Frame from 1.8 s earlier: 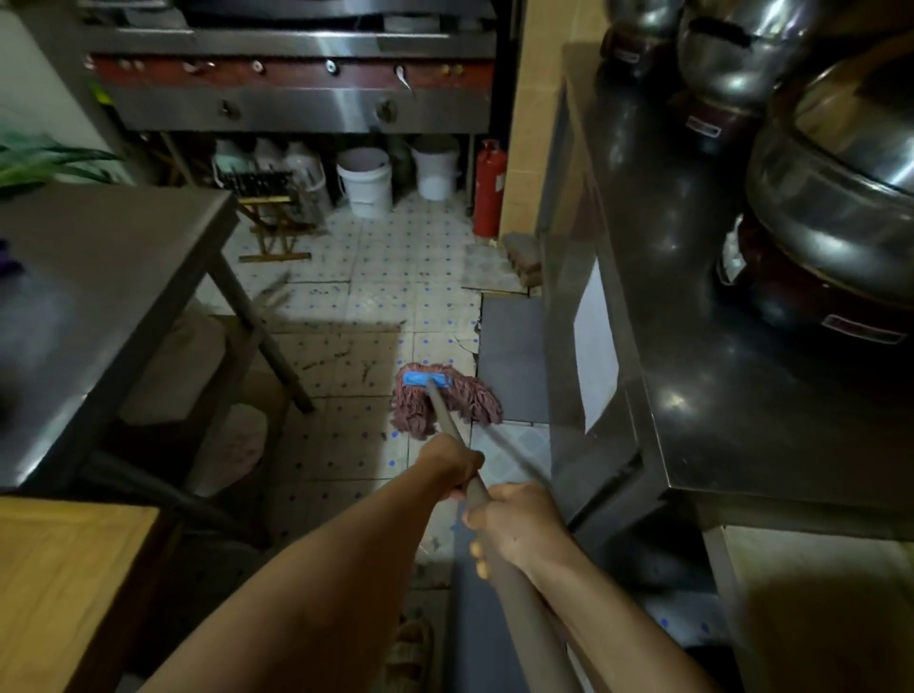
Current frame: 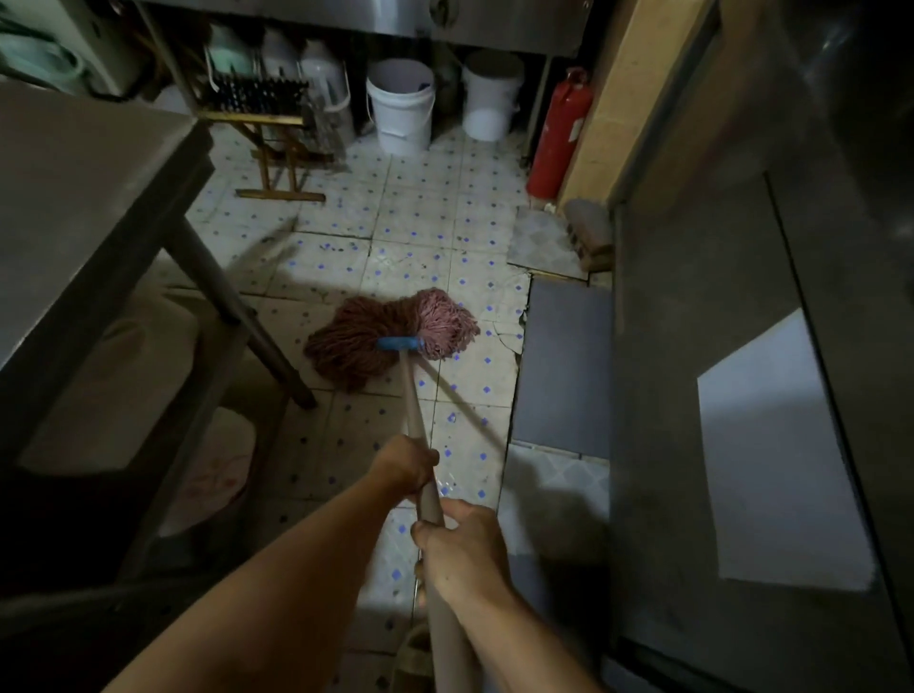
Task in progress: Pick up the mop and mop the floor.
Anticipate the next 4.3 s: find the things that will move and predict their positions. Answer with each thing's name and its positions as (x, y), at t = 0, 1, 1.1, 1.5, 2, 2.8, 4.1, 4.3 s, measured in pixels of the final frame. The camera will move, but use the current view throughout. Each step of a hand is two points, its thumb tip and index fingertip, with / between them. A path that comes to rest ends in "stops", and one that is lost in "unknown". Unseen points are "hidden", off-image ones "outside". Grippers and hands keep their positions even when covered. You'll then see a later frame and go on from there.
pink string mop with wooden handle and blue clamp: (403, 353) (514, 384) (533, 423) (546, 454) (528, 336) (518, 549) (393, 491) (390, 505)
left hand: (429, 447)/(423, 456) (543, 500)/(526, 504) (561, 543)/(543, 548) (570, 572)/(544, 567) (541, 415)/(523, 419) (552, 663)/(527, 653) (424, 569)/(412, 596) (422, 594)/(411, 621)
right hand: (416, 525)/(407, 522) (539, 583)/(533, 549) (558, 652)/(552, 610) (565, 684)/(567, 643) (524, 458)/(530, 452) outside (384, 680)/(403, 631) outside/(394, 688)

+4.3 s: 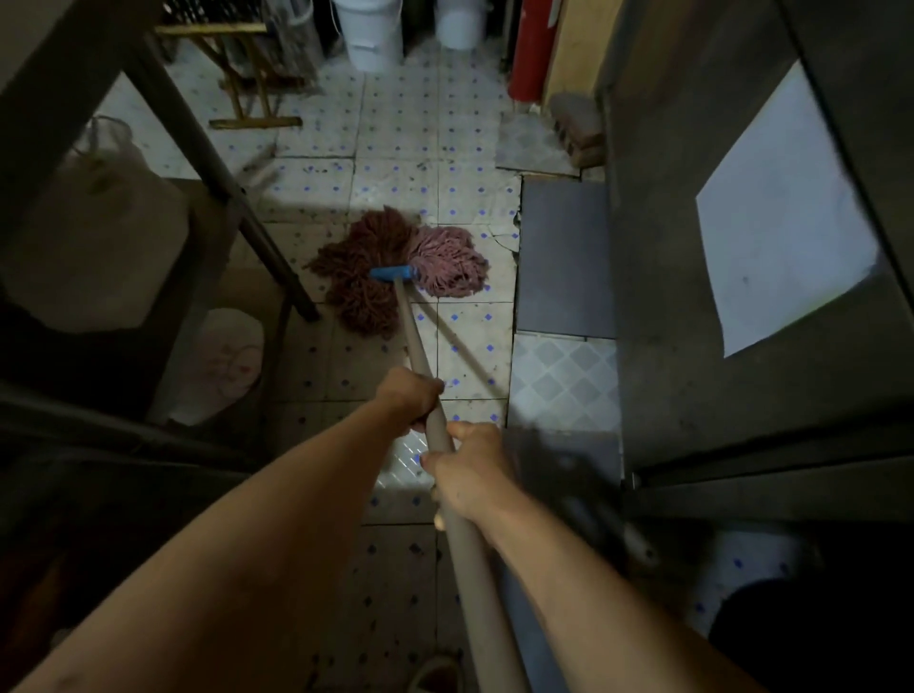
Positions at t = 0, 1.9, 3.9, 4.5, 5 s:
pink string mop with wooden handle and blue clamp: (398, 283) (389, 488) outside outside outside
left hand: (440, 386)/(432, 403) (454, 606)/(441, 602) outside outside outside
right hand: (419, 450)/(421, 431) outside outside unknown

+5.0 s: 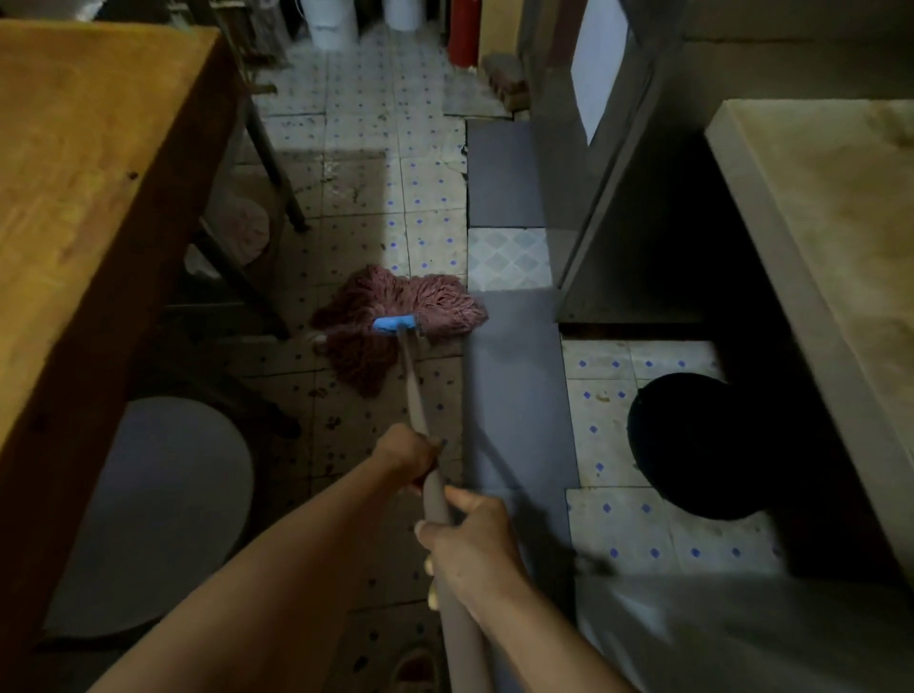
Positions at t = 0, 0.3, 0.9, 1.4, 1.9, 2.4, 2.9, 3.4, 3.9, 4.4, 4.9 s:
pink string mop with wooden handle and blue clamp: (401, 333) (362, 305) (340, 472) (358, 634) (356, 495) (409, 476) outside outside (419, 616) (359, 674) outside
left hand: (436, 440)/(423, 459) (398, 400)/(383, 413) (406, 588)/(383, 602) outside (407, 594)/(385, 609) (455, 584)/(431, 585) outside outside (476, 688)/(444, 678) outside outside
right hand: (412, 522)/(442, 482) (372, 467)/(396, 435) outside/(420, 680) outside outside outside/(453, 685) outside outside outside outside outside

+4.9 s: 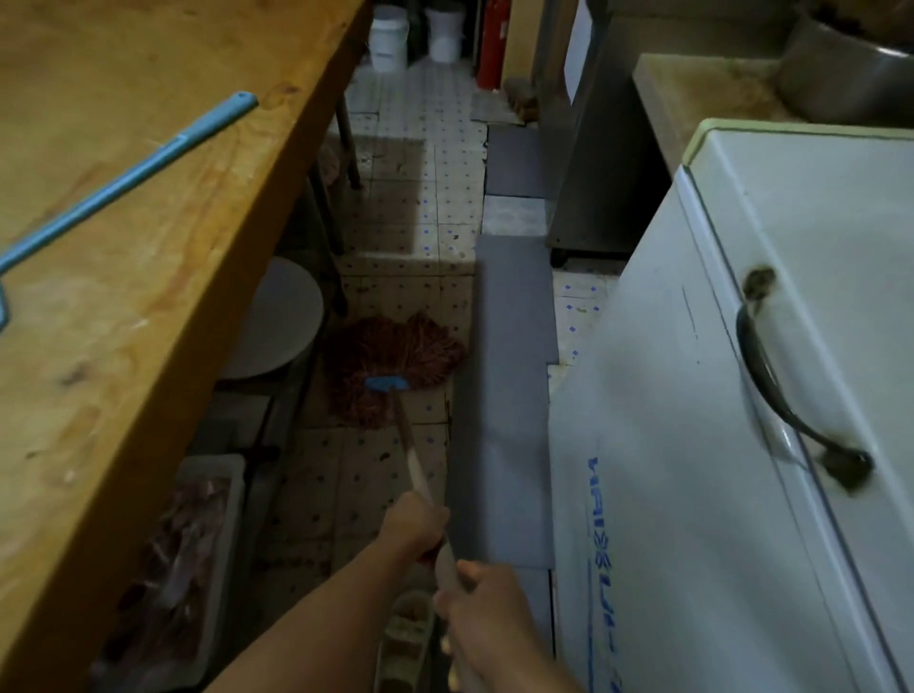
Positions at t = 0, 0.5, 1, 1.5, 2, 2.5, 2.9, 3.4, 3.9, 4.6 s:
pink string mop with wooden handle and blue clamp: (393, 393) (371, 387) (375, 317) (383, 350) (385, 481) (418, 425) (433, 354) (432, 354) (440, 534) (404, 586)
left hand: (441, 507)/(423, 516) (404, 487)/(386, 491) (394, 385)/(381, 390) (412, 438)/(395, 445) (437, 598)/(414, 600) (457, 553)/(439, 556) (455, 449)/(436, 453) (451, 453)/(434, 455) (472, 665)/(445, 660) outside
right hand: (433, 587)/(428, 576) (386, 552)/(388, 562) (378, 433)/(376, 437) (402, 497)/(399, 495) outside (446, 660)/(453, 643) (433, 505)/(434, 495) (426, 507)/(435, 491) outside outside

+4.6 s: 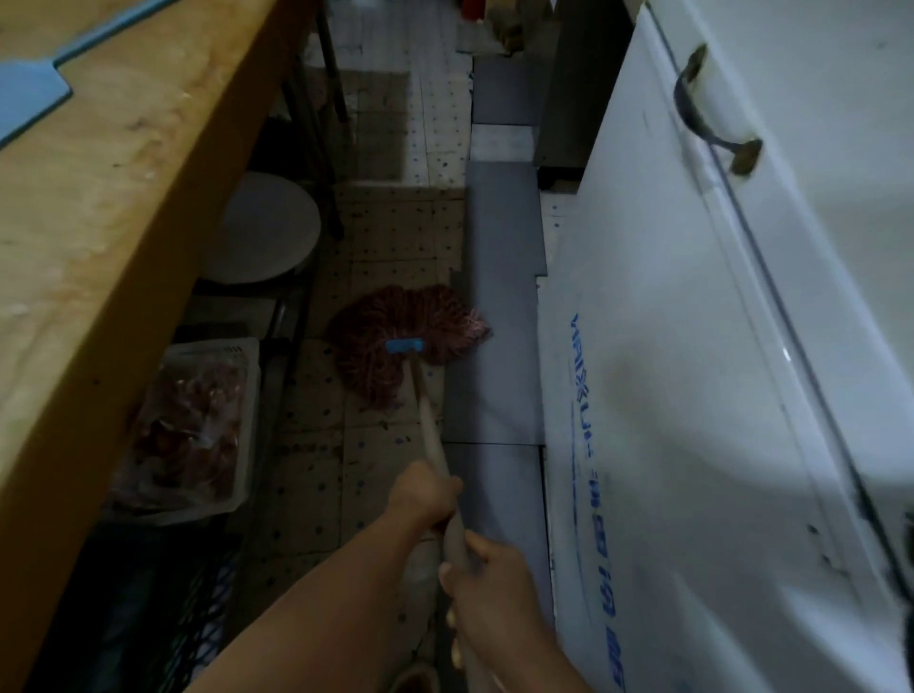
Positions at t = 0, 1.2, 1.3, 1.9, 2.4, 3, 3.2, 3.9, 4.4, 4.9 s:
pink string mop with wooden handle and blue clamp: (411, 354) (377, 508) (376, 543) (362, 501) (336, 407) (374, 591) outside (395, 585) (387, 539) outside
left hand: (456, 478)/(436, 483) (433, 627)/(418, 628) (445, 667)/(423, 667) (413, 630)/(403, 636) (377, 484)/(355, 482) outside outside outside (431, 659)/(416, 656) outside
right hand: (436, 563)/(439, 526) outside outside outside (358, 582)/(353, 576) outside outside outside outside outside

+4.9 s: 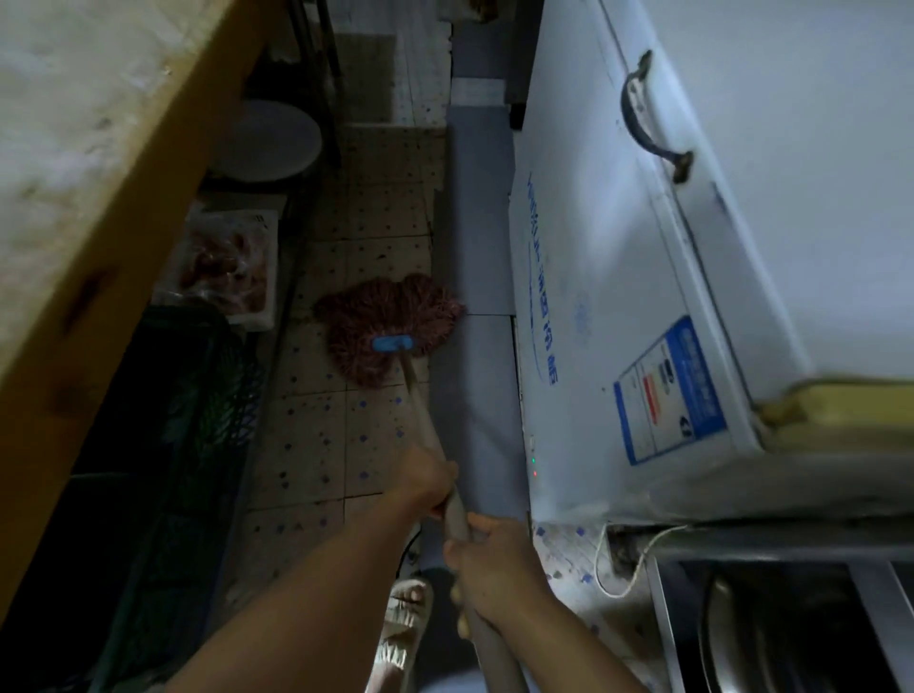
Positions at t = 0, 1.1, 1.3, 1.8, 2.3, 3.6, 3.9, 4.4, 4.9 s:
pink string mop with wooden handle and blue clamp: (401, 353) (329, 301) (331, 312) (337, 438) (325, 482) (324, 434) (366, 559) (393, 490) (385, 389)
left hand: (453, 464)/(449, 480) (375, 381)/(364, 393) (375, 395)/(364, 406) (397, 545)/(398, 572) (393, 604)/(395, 631) (374, 542)/(366, 541) outside (442, 619)/(433, 631) (423, 493)/(410, 507)
right hand: (440, 524)/(431, 553) (357, 436)/(372, 430) (362, 457)/(361, 453) (395, 662)/(392, 660) outside (372, 641)/(367, 647) outside outside (410, 585)/(400, 559)

